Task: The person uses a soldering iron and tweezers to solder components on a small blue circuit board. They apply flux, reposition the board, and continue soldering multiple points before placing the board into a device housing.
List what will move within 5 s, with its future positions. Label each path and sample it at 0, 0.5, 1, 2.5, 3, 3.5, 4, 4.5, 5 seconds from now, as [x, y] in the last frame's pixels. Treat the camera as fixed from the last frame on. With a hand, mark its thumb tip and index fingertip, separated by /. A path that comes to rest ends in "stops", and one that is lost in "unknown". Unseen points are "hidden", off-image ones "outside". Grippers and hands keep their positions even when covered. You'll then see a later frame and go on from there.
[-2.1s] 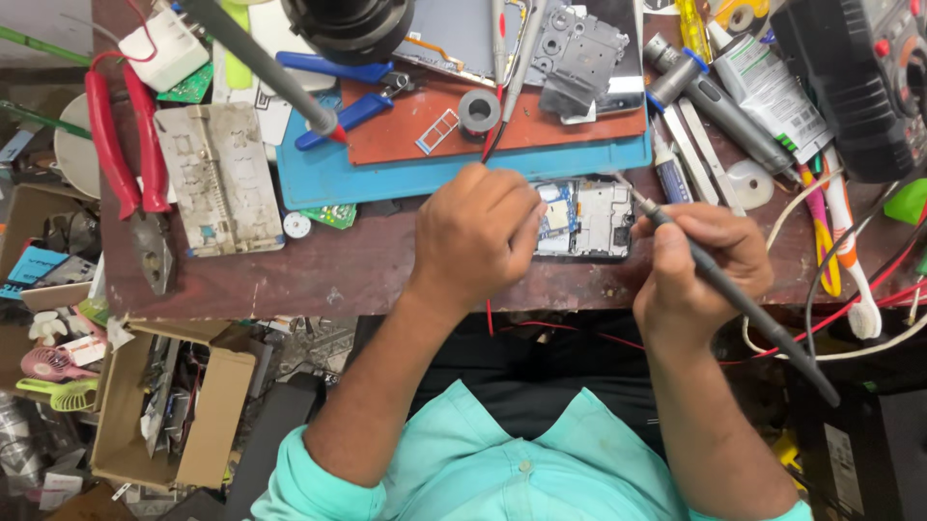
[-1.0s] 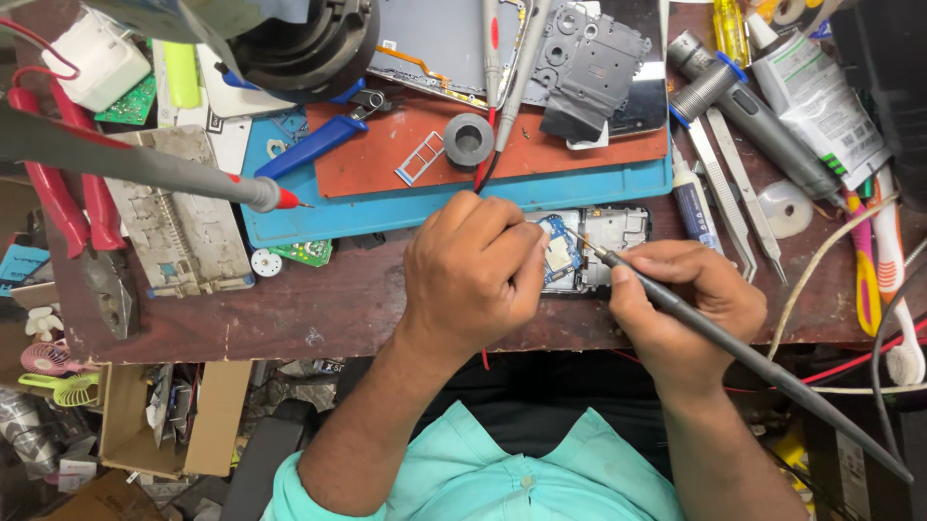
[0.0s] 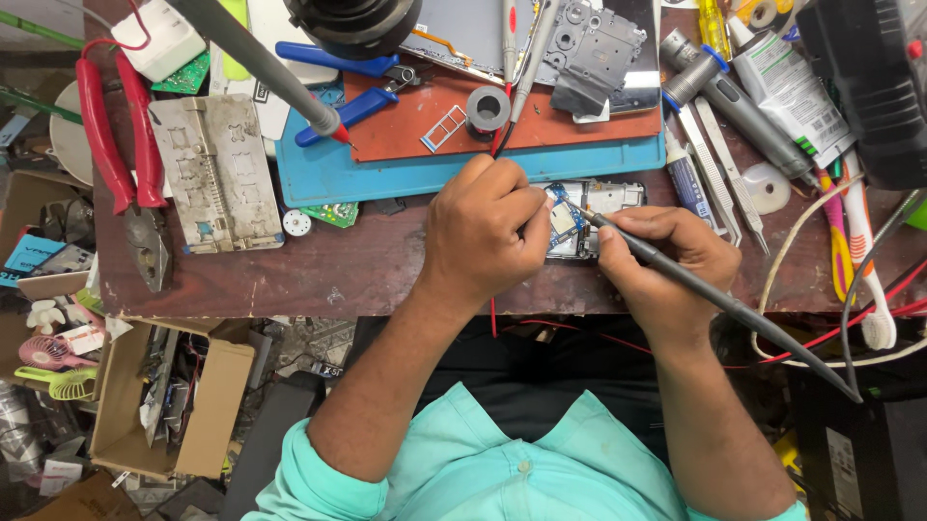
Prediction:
gray soldering iron: [702, 289] [710, 290] [708, 290] [639, 248] [698, 266] [711, 281] [706, 289] [708, 287] [713, 284]
left hand: [540, 206]/[537, 209] [540, 198]/[544, 183] [542, 203]/[535, 177] [550, 217]/[549, 205] [539, 206]/[534, 203] [541, 208]/[536, 208] stops
right hand: [608, 229]/[621, 224] [613, 228]/[629, 225] [617, 228]/[633, 225] [575, 203]/[611, 195] [653, 208]/[660, 164] [614, 216]/[630, 213] [607, 223]/[624, 218] stops

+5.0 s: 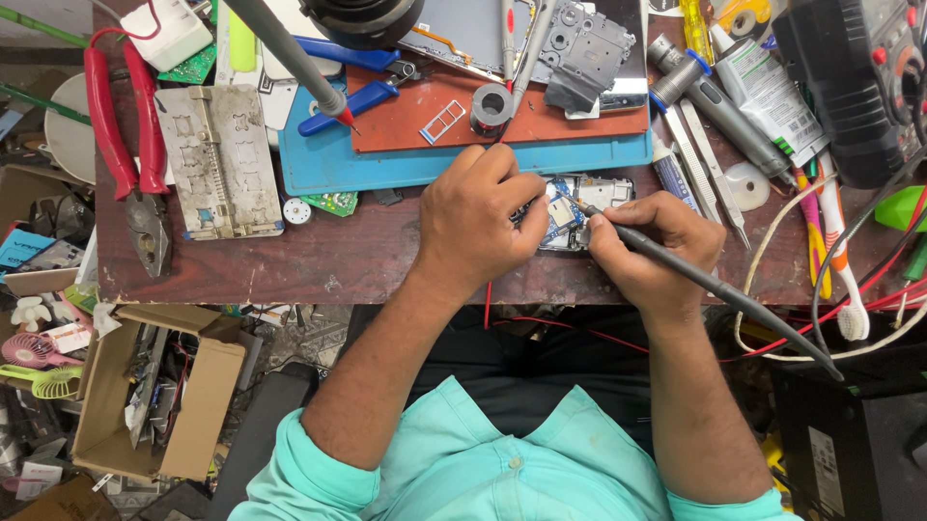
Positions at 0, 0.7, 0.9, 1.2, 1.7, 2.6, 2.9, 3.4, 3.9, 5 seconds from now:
gray soldering iron: [695, 275] [700, 277] [700, 277] [702, 274] [698, 273] [674, 265] [679, 262] [688, 276] stops
right hand: [599, 216]/[615, 216] [607, 215]/[623, 214] [605, 216]/[622, 216] [606, 213]/[623, 211] [604, 212]/[621, 212] [604, 209]/[622, 198] [608, 206]/[625, 191] [601, 216]/[621, 210] [593, 220]/[615, 215] [594, 218]/[616, 215]

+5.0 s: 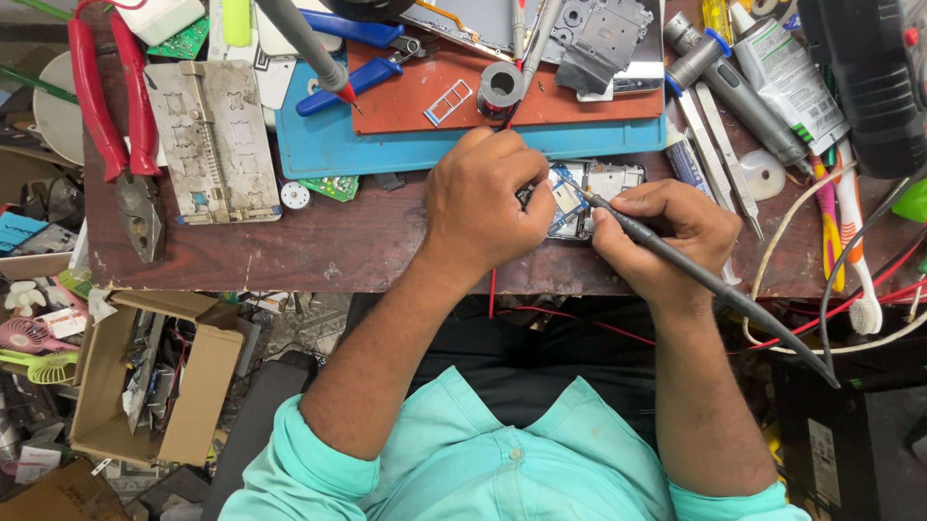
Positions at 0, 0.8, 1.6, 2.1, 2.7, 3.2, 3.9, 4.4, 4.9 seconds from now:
gray soldering iron: [692, 269] [691, 271] [695, 271] [695, 271] [653, 246] [629, 254] stops
right hand: [603, 210]/[625, 208] [602, 212]/[622, 206] [609, 213]/[628, 213] [608, 212]/[627, 207] [591, 201]/[619, 190] [585, 205]/[600, 208] stops

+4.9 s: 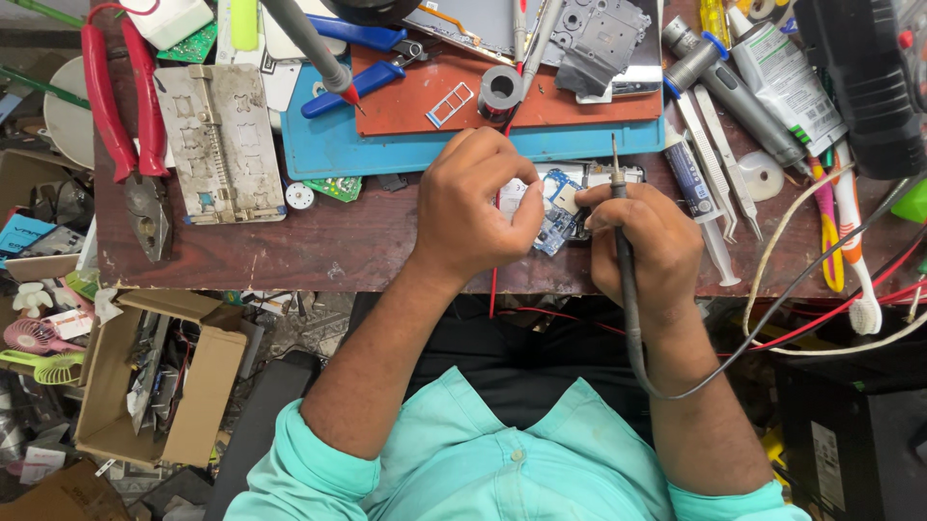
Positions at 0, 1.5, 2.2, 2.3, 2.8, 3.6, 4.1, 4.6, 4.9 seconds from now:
gray soldering iron: [626, 260] [636, 216] [731, 258] [724, 256] [640, 231] [625, 228] [625, 226] [802, 252] [796, 276]
small blue circuit board: [553, 213] [560, 198] [575, 195] [575, 196] [571, 208] [576, 208] [572, 206] [582, 197] [583, 196]
small spool of red wire: [500, 93] [500, 93] [499, 112] [509, 116] [518, 128] [520, 131] stops
left hand: [532, 185]/[525, 184] [554, 164]/[542, 150] [553, 175]/[552, 167] [556, 179]/[555, 172] [559, 187]/[565, 177] [568, 200]/[564, 186] [581, 241]/[562, 188] [587, 227]/[562, 185] [587, 226]/[563, 183]
right hand: [601, 214]/[601, 215] [594, 162]/[622, 175] [698, 183]/[733, 202] [691, 184]/[725, 197] [595, 177]/[618, 188] [596, 173]/[610, 187] [597, 173]/[610, 189] [757, 164]/[797, 198] [771, 226]/[788, 233]

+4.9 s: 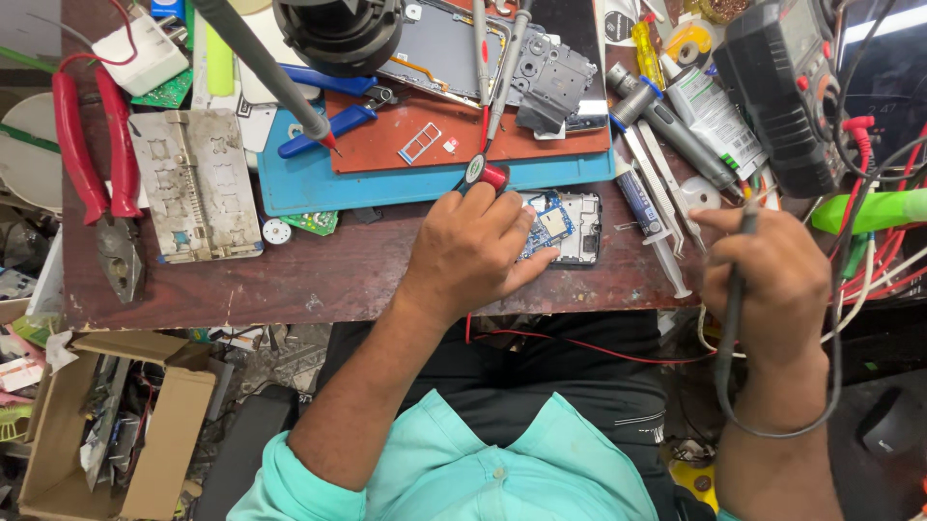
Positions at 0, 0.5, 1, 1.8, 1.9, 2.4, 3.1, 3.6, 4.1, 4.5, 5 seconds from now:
gray soldering iron: [736, 289] [707, 278] [808, 220] [815, 180] [778, 174] [731, 218] [725, 215] [717, 213] [723, 208] [718, 205] [715, 201]
flux syringe with blue label: [649, 224] [649, 232] [779, 154] [778, 167] [728, 164] [687, 217] [684, 220] [672, 215] [671, 215] stops
right hand: [710, 246]/[724, 252] [664, 262]/[679, 261] [795, 154]/[840, 129] [913, 189]/[779, 172] [886, 177]/[741, 172] [848, 254]/[704, 225] [843, 250]/[699, 219] [828, 240]/[683, 219] [814, 224]/[698, 212] [808, 218]/[694, 209] [804, 216]/[689, 206]

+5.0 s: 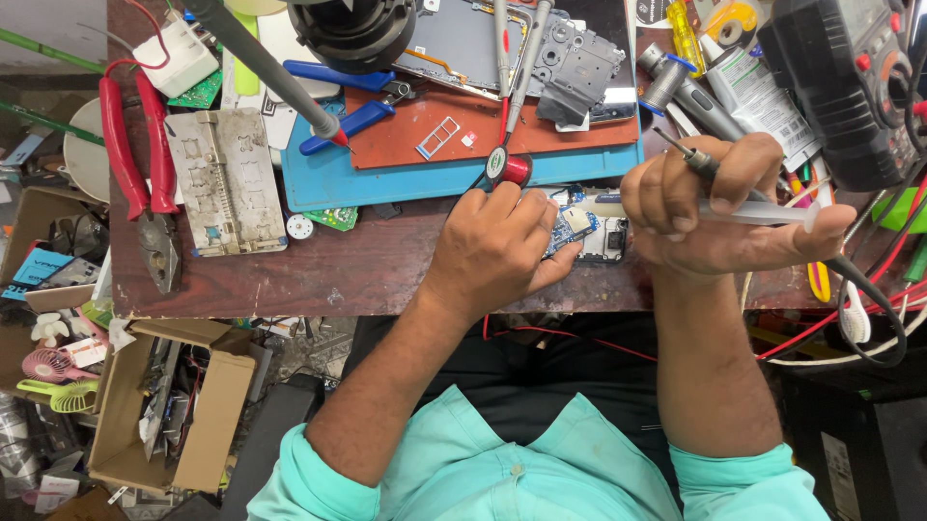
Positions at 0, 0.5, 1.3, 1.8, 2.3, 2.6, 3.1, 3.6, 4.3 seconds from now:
gray soldering iron: [759, 200] [761, 200] [762, 200] [783, 196] [747, 312] [751, 292] [818, 156] [800, 152] [796, 149]
flux syringe with blue label: [702, 210] [704, 210] [705, 209] [719, 209] [712, 250] [701, 199] stops
right hand: [864, 218]/[730, 205] [863, 216]/[736, 203] [861, 213]/[735, 203] [889, 206]/[748, 202] [686, 349]/[689, 285] [702, 278]/[704, 258] [756, 105]/[766, 94] [741, 113]/[756, 100] [742, 104]/[745, 101]

